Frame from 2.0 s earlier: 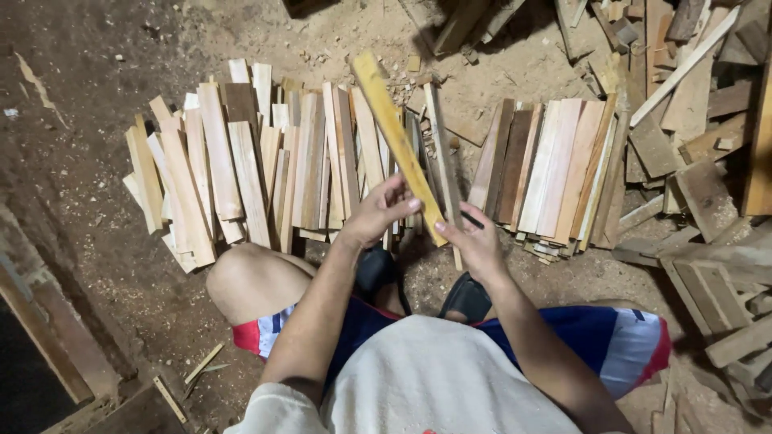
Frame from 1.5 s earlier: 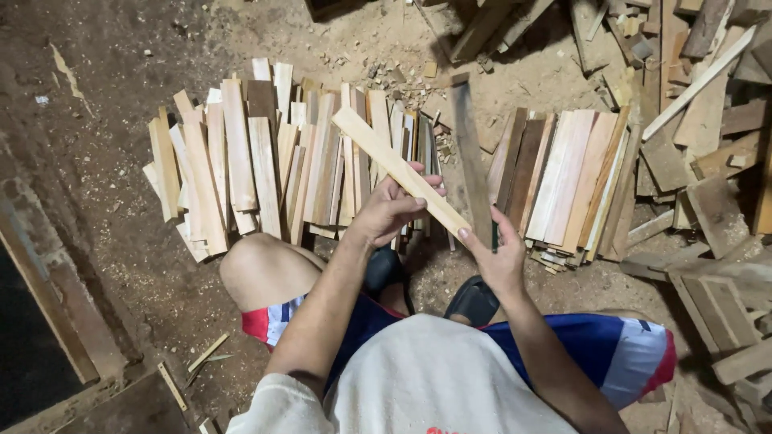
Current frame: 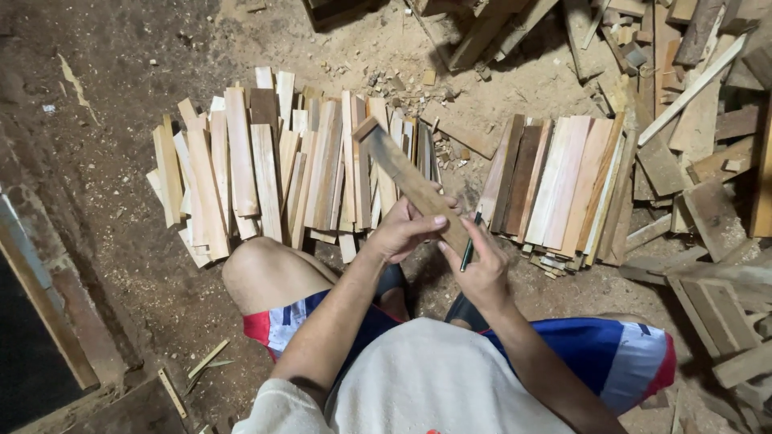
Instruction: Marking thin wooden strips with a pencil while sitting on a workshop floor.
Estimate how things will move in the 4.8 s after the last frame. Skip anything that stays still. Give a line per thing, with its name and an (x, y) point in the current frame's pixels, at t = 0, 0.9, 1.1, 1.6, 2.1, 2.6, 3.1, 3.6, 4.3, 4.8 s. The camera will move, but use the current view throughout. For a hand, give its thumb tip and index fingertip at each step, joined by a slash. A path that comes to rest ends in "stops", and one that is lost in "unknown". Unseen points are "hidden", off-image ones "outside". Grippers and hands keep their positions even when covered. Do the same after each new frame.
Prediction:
wooden template with end block: (416, 190) (425, 192) (433, 191) (469, 223) (476, 221) (451, 182) (455, 177) (493, 192) (520, 198) (528, 197)
dark green pencil: (470, 242) (484, 252) (492, 253) (533, 232) (549, 253) (548, 268) (563, 279) (530, 280) (536, 291) (538, 281)
pale yellow wooden strip: hidden (435, 176) (445, 176) (478, 191) (485, 194) (465, 172) (470, 172) (478, 186) (488, 201) (495, 217)
left hand: (445, 219)/(440, 185) (467, 227)/(461, 189) (472, 228)/(467, 191) (494, 280)/(494, 261) (494, 268)/(501, 256) (483, 217)/(481, 179) (486, 208)/(485, 168) (510, 235)/(508, 201) (514, 243)/(514, 229) (493, 186)/(480, 147)
right hand: (438, 245)/(458, 223) (458, 245)/(477, 231) (461, 249)/(484, 233) (537, 210)/(506, 204) (538, 223)/(513, 225) (538, 244)/(518, 249) (551, 256)/(535, 266) (497, 264)/(523, 239) (507, 270)/(536, 254) (505, 266)/(537, 251)

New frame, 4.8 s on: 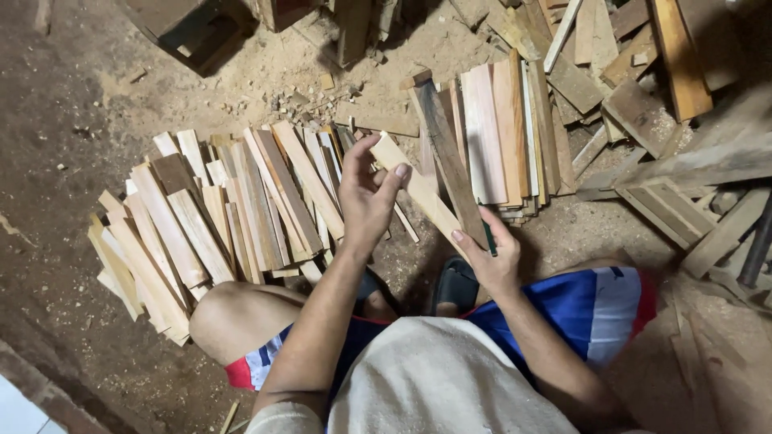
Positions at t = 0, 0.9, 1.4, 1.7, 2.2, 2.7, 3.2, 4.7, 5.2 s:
wooden template with end block: (449, 160) (410, 181) (411, 183) (410, 184) (410, 192) (379, 177) (404, 168) (471, 142) (418, 145)
dark green pencil: (489, 235) (478, 237) (482, 239) (498, 240) (477, 195) (482, 212) (482, 211) (561, 161) (450, 200)
pale yellow wooden strip: (420, 193) (423, 166) (422, 164) (424, 169) (418, 161) (387, 152) (408, 136) (540, 108) (538, 112)
left hand: (399, 167)/(371, 136) (458, 224)/(451, 179) (456, 217)/(450, 171) (453, 219)/(450, 175) (449, 234)/(452, 207) (430, 203)/(423, 155) (439, 188)/(433, 139) (474, 154)/(468, 146) (411, 161)/(406, 163)
right hand: (452, 233)/(478, 207) (448, 238)/(466, 218) (452, 237)/(469, 218) (487, 227)/(497, 199) (456, 168)/(433, 179) (467, 190)/(446, 196) (460, 198)/(458, 185) (558, 146)/(554, 150) (430, 198)/(444, 178)

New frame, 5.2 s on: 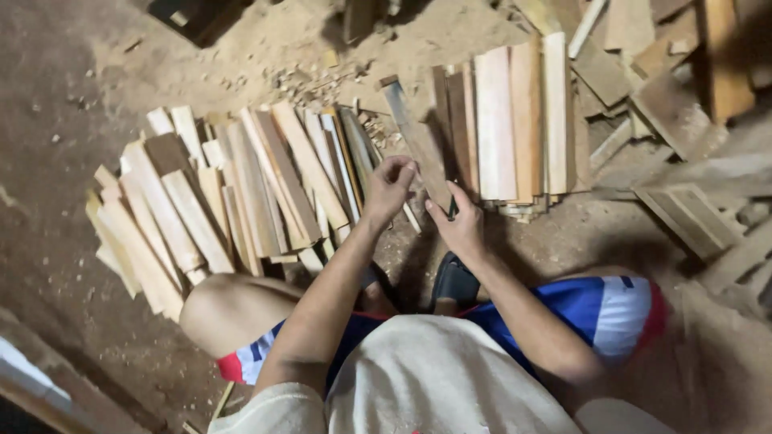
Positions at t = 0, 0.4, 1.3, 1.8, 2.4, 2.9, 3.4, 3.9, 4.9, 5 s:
wooden template with end block: (420, 147) (394, 166) (405, 148) (362, 178) (407, 147) (409, 159) (367, 198) (364, 195) (355, 191) (371, 197)
dark green pencil: (452, 207) (436, 218) (449, 211) (437, 223) (456, 222) (464, 222) (444, 235) (443, 239) (482, 222) (471, 217)
light tan wooden strip: (310, 165) (305, 160) (340, 177) (349, 183) (361, 192) (373, 191) (378, 177) (375, 175) (370, 173) (376, 169)
left hand: (412, 165)/(407, 166) (329, 195)/(316, 190) (369, 195)/(363, 169) (414, 222)/(412, 186) (384, 191)/(367, 173) (400, 213)/(399, 185) (414, 218)/(413, 189) (414, 219)/(409, 187) (400, 212)/(395, 173) (423, 229)/(417, 189)
right hand: (430, 205)/(446, 183) (408, 224)/(424, 200) (415, 218)/(436, 184) (413, 226)/(420, 202) (420, 225)/(440, 194) (432, 223)/(452, 193) (419, 237)/(429, 218) (418, 236)/(429, 216) (476, 208)/(462, 183) (479, 195)/(444, 184)

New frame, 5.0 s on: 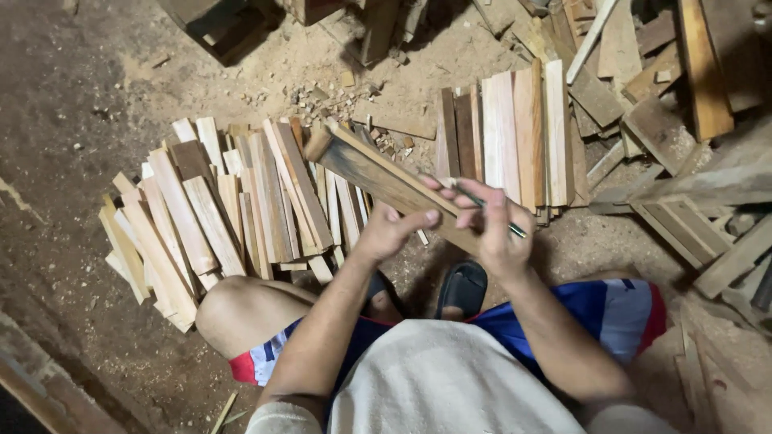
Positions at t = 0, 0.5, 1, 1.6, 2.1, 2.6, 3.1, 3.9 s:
wooden template with end block: (392, 193) (381, 191) (341, 173) (378, 176) (375, 185) (362, 188) (367, 189) (398, 206)
dark green pencil: (489, 210) (481, 218) (497, 212) (462, 225) (461, 238) (482, 230) (485, 231) (466, 207)
light tan wooden strip: (396, 169) (391, 171) (349, 159) (383, 158) (393, 163) (378, 160) (374, 159) (401, 170)
left hand: (440, 224)/(435, 188) (433, 218)/(432, 187) (380, 188)/(372, 154) (422, 205)/(413, 159) (422, 217)/(426, 159) (399, 198)/(399, 143) (396, 195)/(394, 145) (447, 239)/(451, 210)
right hand: (498, 188)/(463, 180) (460, 192)/(441, 203) (479, 190)/(462, 202) (433, 227)/(441, 201) (431, 236)/(443, 213) (447, 232)/(463, 209) (450, 234)/(466, 209) (436, 200)/(424, 199)

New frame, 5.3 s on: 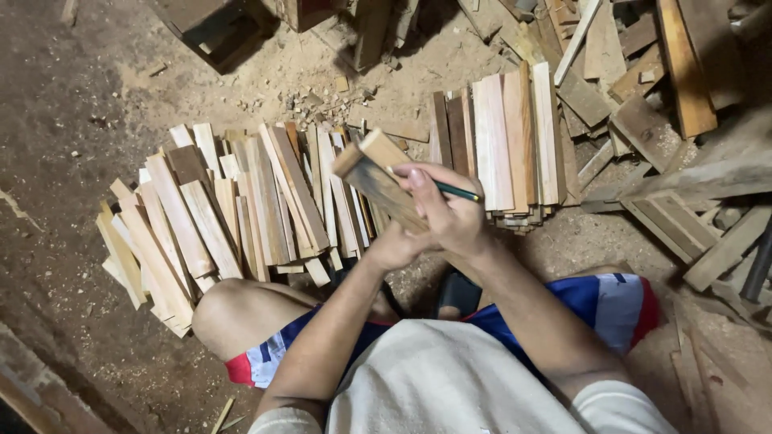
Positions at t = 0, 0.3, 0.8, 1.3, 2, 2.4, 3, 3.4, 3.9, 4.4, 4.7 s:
wooden template with end block: (398, 205) (396, 211) (376, 181) (402, 160) (399, 181) (412, 174) (397, 173) (389, 179) (389, 183) (396, 178) (396, 180)
dark green pencil: (446, 188) (443, 189) (463, 223) (471, 223) (491, 205) (473, 188) (451, 168) (437, 180) (447, 162) stops
light tan wooden strip: (391, 158) (385, 167) (384, 156) (378, 164) (457, 145) (456, 127) (437, 135) (427, 133) (426, 128) (442, 126) (445, 125)
dark brown wooden strip: (443, 133) (443, 133) (443, 133) (443, 133) (443, 133) (443, 133) (443, 133) (443, 133) (443, 133) (463, 126) (462, 127)
left hand: (441, 242)/(445, 209) (443, 241)/(446, 211) (422, 201)/(418, 157) (425, 203)/(427, 168) (429, 186)/(417, 177) (427, 180)/(417, 168) (411, 180)/(404, 172) (403, 183)/(397, 175) (403, 190)/(397, 181) (411, 189)/(405, 181) (410, 189)/(404, 180)
right hand: (413, 171)/(398, 168) (409, 182)/(399, 184) (431, 229)/(443, 202) (441, 225)/(462, 203) (461, 193)/(477, 184) (450, 171)/(468, 159) (447, 161)/(457, 160) (429, 178)/(440, 169) (435, 168)/(437, 167) (450, 156)/(453, 156) (458, 160)/(458, 163)

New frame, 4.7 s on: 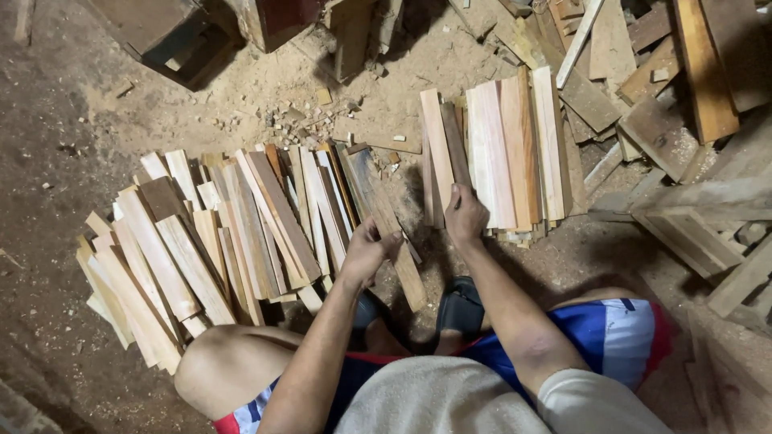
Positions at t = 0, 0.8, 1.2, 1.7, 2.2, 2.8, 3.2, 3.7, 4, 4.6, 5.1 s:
wooden template with end block: (386, 227) (368, 226) (371, 229) (368, 230) (335, 209) (345, 216) (354, 191) (359, 206) (329, 223) (340, 237) (333, 259)
dark green pencil: (449, 189) (447, 179) (447, 164) (443, 167) (384, 255) (391, 263) (399, 251) (421, 268) (409, 283) (417, 278) (417, 283)
light tan wooden strip: (438, 149) (436, 154) (436, 154) (444, 148) (426, 163) stops
pinkish wooden strip with brown edge: (286, 216) (286, 216) (286, 216) (286, 216) (286, 216) (277, 201) (306, 198) (318, 233) (323, 237) (311, 239) (338, 237)
dark brown wooden strip: (457, 147) (451, 134) (455, 131) (463, 158) stops
left hand: (402, 236)/(395, 224) (383, 236)/(378, 226) (385, 239)/(380, 229) (383, 238)/(378, 227) (340, 215)/(346, 215) (306, 251)/(296, 247) (344, 248)/(333, 239) (344, 264)/(342, 227) (376, 278)/(368, 242) (373, 269)/(369, 239) (368, 276)/(362, 241)
right hand: (454, 187)/(454, 189) (450, 171)/(446, 158) (450, 158)/(450, 150) (434, 166)/(441, 161) (357, 262)/(369, 235) (363, 270)/(378, 242) (370, 254)/(388, 224) (388, 273)/(399, 235) (377, 284)/(382, 253) (392, 281)/(395, 252) (396, 288)/(395, 263)

